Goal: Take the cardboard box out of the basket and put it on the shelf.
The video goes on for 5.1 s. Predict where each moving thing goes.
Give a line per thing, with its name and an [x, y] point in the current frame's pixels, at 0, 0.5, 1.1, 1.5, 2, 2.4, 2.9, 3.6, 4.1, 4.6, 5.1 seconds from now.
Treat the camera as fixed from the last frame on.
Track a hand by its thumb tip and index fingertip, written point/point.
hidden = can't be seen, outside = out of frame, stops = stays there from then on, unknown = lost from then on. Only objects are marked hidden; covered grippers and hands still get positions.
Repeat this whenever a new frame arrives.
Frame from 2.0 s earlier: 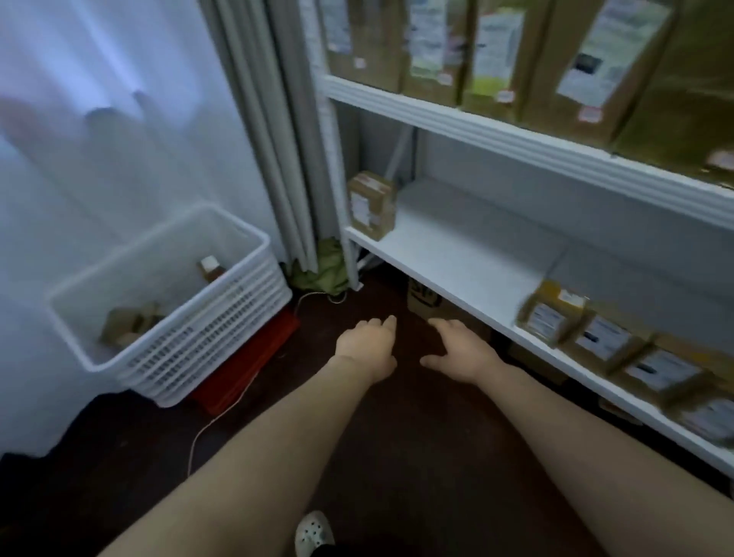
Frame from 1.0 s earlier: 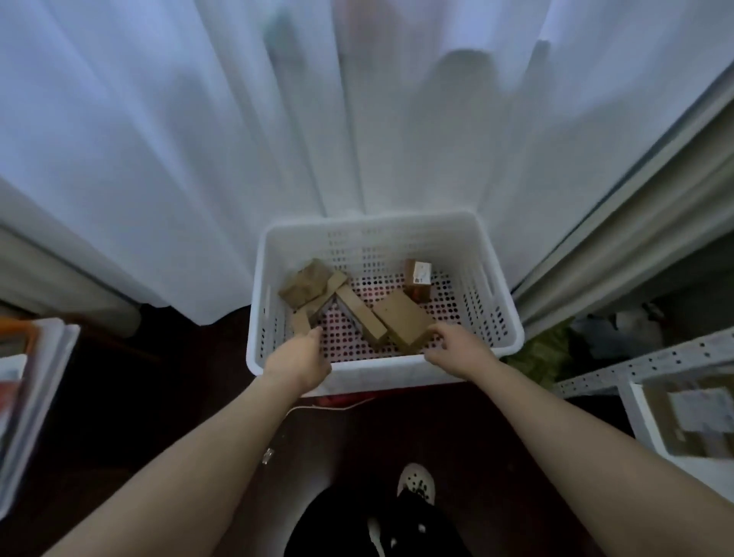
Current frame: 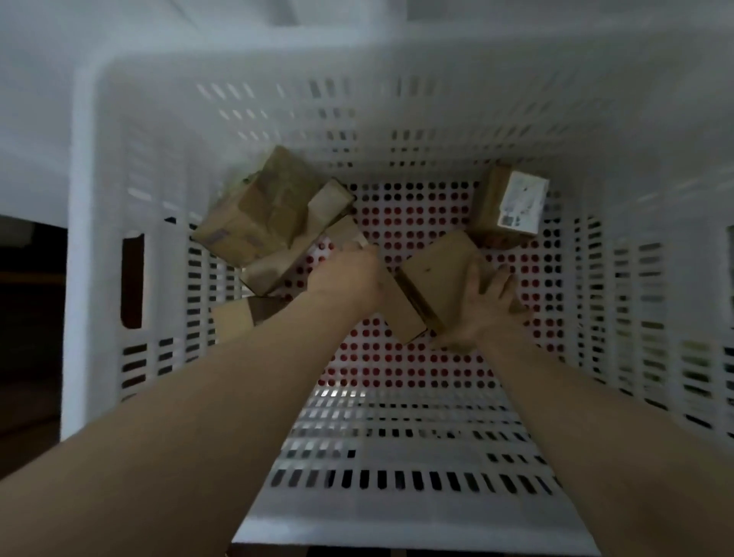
cardboard box with yellow tape on its end: [445, 281] [546, 303] hidden hidden hidden hidden hidden hidden hidden hidden outside
left hand: [375, 278]/[369, 248] [369, 291]/[352, 233] unknown
right hand: [428, 345]/[478, 258] [508, 374]/[619, 219] unknown

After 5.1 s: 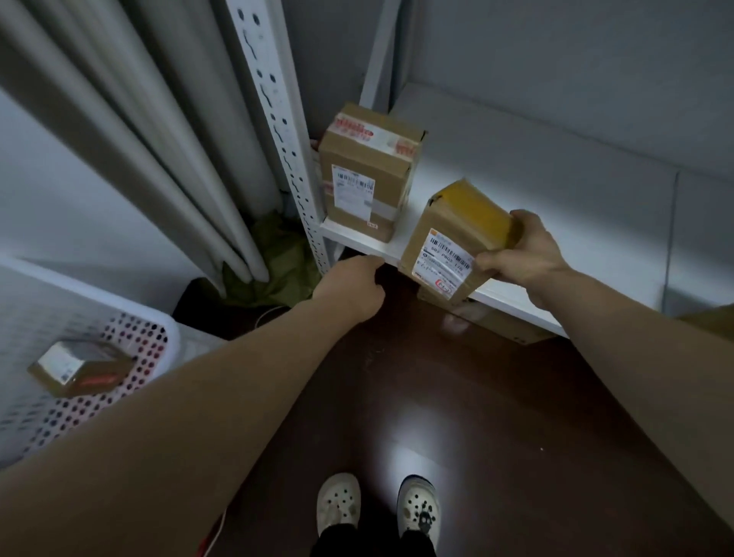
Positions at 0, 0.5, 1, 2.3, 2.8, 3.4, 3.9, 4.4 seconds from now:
cardboard box with yellow tape on its end: [456, 241] [449, 231] [442, 221] [447, 215] stops
left hand: [377, 280]/[379, 258] [378, 278]/[381, 262] [393, 212]/[400, 162] [409, 227]/[444, 185] [218, 394]/[221, 331] outside outside outside
right hand: [468, 263]/[508, 213] [456, 247]/[492, 199] [450, 239]/[482, 188] [442, 241]/[498, 186] [292, 353]/[305, 278] outside outside outside

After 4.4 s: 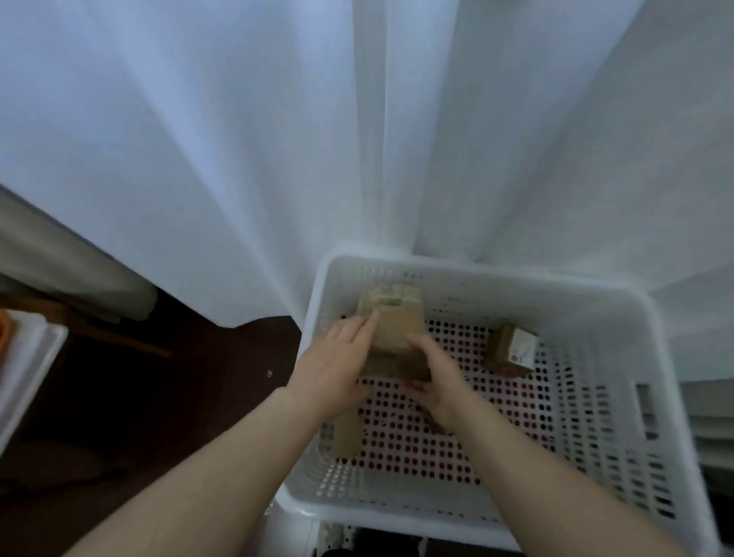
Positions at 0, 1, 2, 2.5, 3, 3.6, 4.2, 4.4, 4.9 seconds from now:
small clear-taped cardboard box labeled 3-2-7: [393, 331] outside hidden hidden hidden hidden outside outside outside

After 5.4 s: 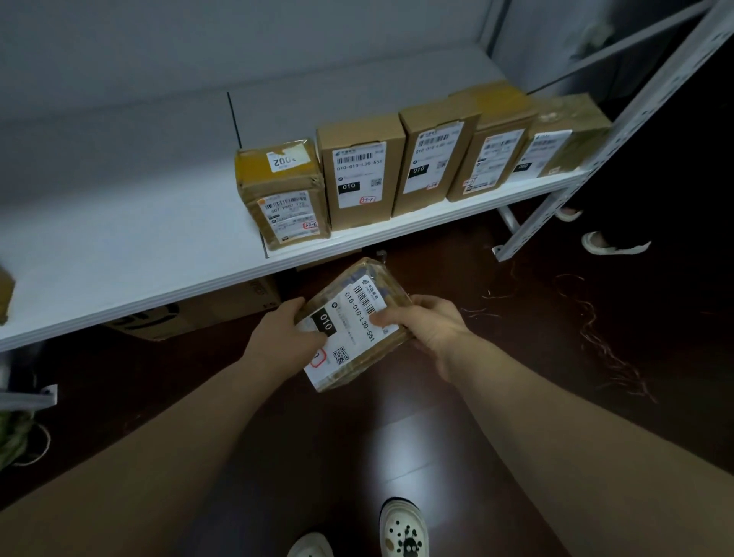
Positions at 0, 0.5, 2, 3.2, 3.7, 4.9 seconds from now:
small clear-taped cardboard box labeled 3-2-7: [353, 324] [378, 314] hidden hidden hidden hidden
left hand: [321, 335]/[302, 296] [340, 307]/[328, 299] unknown
right hand: [366, 319]/[387, 306] [408, 287]/[425, 286] unknown

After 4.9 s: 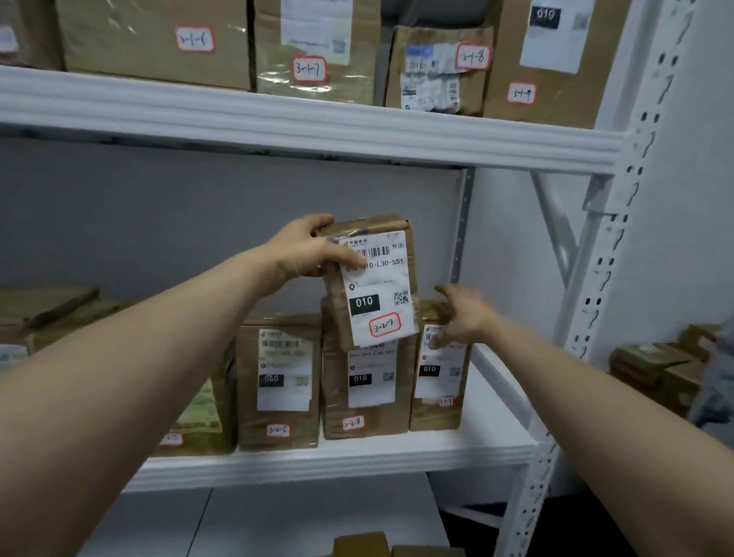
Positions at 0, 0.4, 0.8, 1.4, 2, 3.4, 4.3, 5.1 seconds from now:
small clear-taped cardboard box labeled 3-2-7: [372, 281] [401, 293] [451, 305] [442, 299] [359, 278] [370, 283] [362, 288] [358, 351]
narrow cardboard box labeled 3-2-9: [440, 365] [450, 364] [504, 369] [517, 364] stops
wide brown cardboard box labeled 3-2-8: [367, 379] [367, 379] [367, 379] [367, 379] [379, 367] [437, 369] stops
left hand: [364, 263]/[336, 219] [386, 264]/[355, 228] [431, 276]/[395, 239] [421, 268]/[388, 234] [338, 250]/[307, 215] [350, 277]/[313, 218] [273, 341]/[297, 302] [272, 338]/[292, 305]
right hand: [427, 342]/[436, 282] [439, 354]/[414, 295] [485, 364]/[454, 298] [466, 352]/[440, 276] [381, 354]/[363, 318] [371, 273]/[359, 198] [367, 277]/[352, 224] [357, 340]/[355, 305]

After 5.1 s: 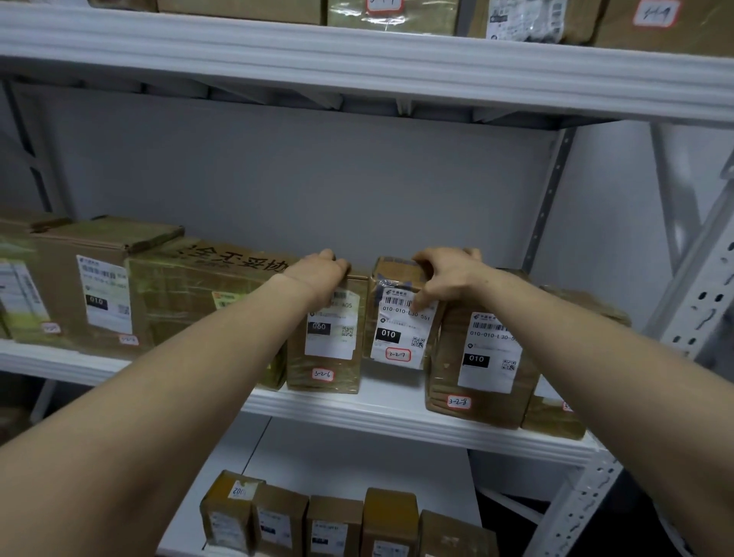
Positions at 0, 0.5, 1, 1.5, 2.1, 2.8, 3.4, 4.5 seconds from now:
small clear-taped cardboard box labeled 3-2-7: [404, 314] [397, 343] [397, 351] [395, 354] [395, 357] [396, 359] [390, 390] hidden
left hand: [323, 290]/[346, 262] [323, 294]/[347, 263] [324, 293]/[347, 263] [375, 323]/[388, 262] [380, 335]/[379, 314] [384, 339]/[385, 308] [197, 378]/[191, 341] outside
right hand: [406, 304]/[409, 269] [403, 334]/[401, 303] [399, 329]/[386, 289] [406, 359]/[399, 320] [402, 354]/[391, 319] [403, 363]/[395, 308] [231, 335]/[228, 307] outside

